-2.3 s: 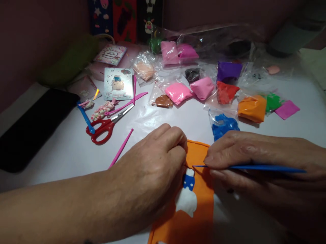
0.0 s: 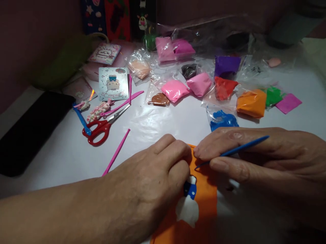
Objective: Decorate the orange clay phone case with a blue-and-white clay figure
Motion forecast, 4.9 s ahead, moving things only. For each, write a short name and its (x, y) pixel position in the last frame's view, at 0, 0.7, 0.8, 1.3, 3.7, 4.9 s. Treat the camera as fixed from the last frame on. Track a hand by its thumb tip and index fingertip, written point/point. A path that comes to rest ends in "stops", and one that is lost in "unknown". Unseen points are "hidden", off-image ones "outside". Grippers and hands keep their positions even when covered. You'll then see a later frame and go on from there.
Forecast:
orange clay phone case: (188, 201) (188, 201) (188, 201) (188, 201) (174, 219) (175, 215)
blue sculpting knife: (233, 150) (233, 151) (233, 151) (232, 159) (262, 175) (243, 179)
left hand: (180, 173)/(185, 188) (179, 181)/(184, 193) (182, 182)/(185, 194) (180, 180)/(183, 194) (182, 185)/(201, 202) (172, 189)/(192, 195)
right hand: (203, 163)/(209, 175) (205, 165)/(212, 178) (204, 164)/(210, 177) (206, 175)/(211, 186) (241, 172)/(225, 172) (212, 185)/(214, 191)

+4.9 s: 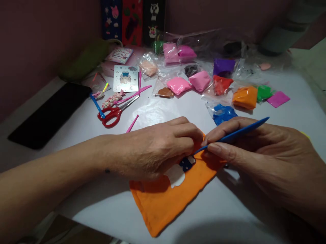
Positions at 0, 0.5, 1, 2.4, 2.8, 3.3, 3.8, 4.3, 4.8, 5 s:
blue sculpting knife: (232, 136) (231, 135) (232, 135) (235, 138) stops
left hand: (176, 158)/(193, 163) (178, 157)/(196, 166) (178, 154)/(197, 168) (185, 151)/(196, 171) (184, 153)/(194, 169) (186, 151)/(193, 162) (188, 150)/(192, 164) (189, 148)/(195, 162) (187, 149)/(196, 159) (188, 144)/(192, 153)

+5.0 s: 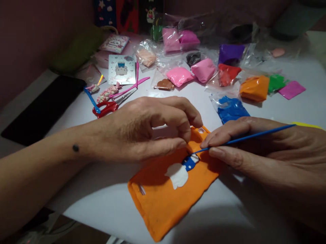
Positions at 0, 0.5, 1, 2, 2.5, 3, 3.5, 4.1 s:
orange clay phone case: (179, 177) (179, 177) (179, 177) (179, 177) (179, 177) (179, 177) (178, 192) (187, 186)
blue sculpting knife: (243, 138) (245, 138) (244, 139) hidden hidden (167, 133) (151, 157) hidden
left hand: (188, 143)/(192, 152) (196, 148)/(194, 157) (186, 137)/(187, 150) (171, 116)/(184, 103) (193, 141)/(204, 114) (170, 149)/(137, 173) (157, 174)/(151, 189) unknown

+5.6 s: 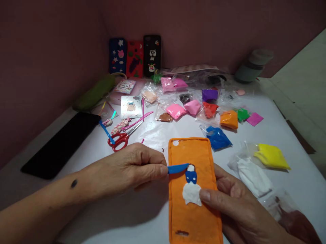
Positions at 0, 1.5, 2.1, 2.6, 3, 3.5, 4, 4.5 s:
blue sculpting knife: (164, 171) (168, 174) (167, 176) (167, 175) (167, 176) (168, 177) (164, 175) (164, 175)
left hand: (177, 171)/(150, 186) (180, 170)/(156, 191) (180, 173)/(157, 194) (177, 172)/(151, 192) unknown

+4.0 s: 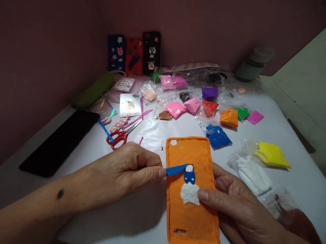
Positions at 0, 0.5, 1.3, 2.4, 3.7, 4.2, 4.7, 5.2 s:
orange clay phone case: (192, 190) (192, 191) (191, 189) (192, 189) (199, 203) (203, 224) (203, 223) (200, 219)
blue sculpting knife: (162, 173) (162, 173) (161, 174) (162, 177) (176, 172) (177, 174) (176, 171) (175, 168)
left hand: (171, 173)/(146, 189) (172, 172)/(146, 189) (170, 173)/(147, 193) (172, 173)/(149, 191) (165, 169)/(178, 174) (168, 182)/(173, 184) (176, 188)/(176, 192) (169, 179)/(175, 181)
right hand: (196, 190)/(181, 165) (194, 191)/(180, 166) (198, 192)/(181, 160) (195, 189)/(181, 162) (202, 203)/(183, 161) (205, 217)/(180, 172) (204, 216)/(179, 166) (203, 212)/(181, 164)

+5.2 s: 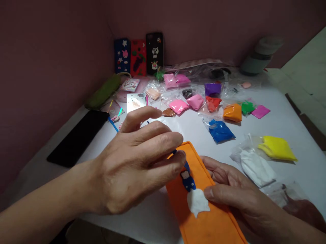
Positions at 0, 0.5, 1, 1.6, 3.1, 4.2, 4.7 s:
orange clay phone case: (200, 199) (208, 185) (200, 186) (199, 187) (187, 192) stops
blue sculpting knife: (176, 153) (151, 134) (150, 168) (150, 168) (150, 168) (150, 168) hidden
left hand: (171, 163)/(177, 167) (150, 134)/(154, 139) (158, 141)/(162, 148) (166, 139)/(168, 146) (184, 162)/(187, 156) (178, 150)/(175, 158) (178, 141)/(170, 157)
right hand: (203, 196)/(183, 155) (212, 173)/(201, 151) (210, 168)/(207, 146) (206, 171)/(203, 149) (229, 190)/(215, 165) (221, 163)/(214, 146) (221, 164)/(216, 147)

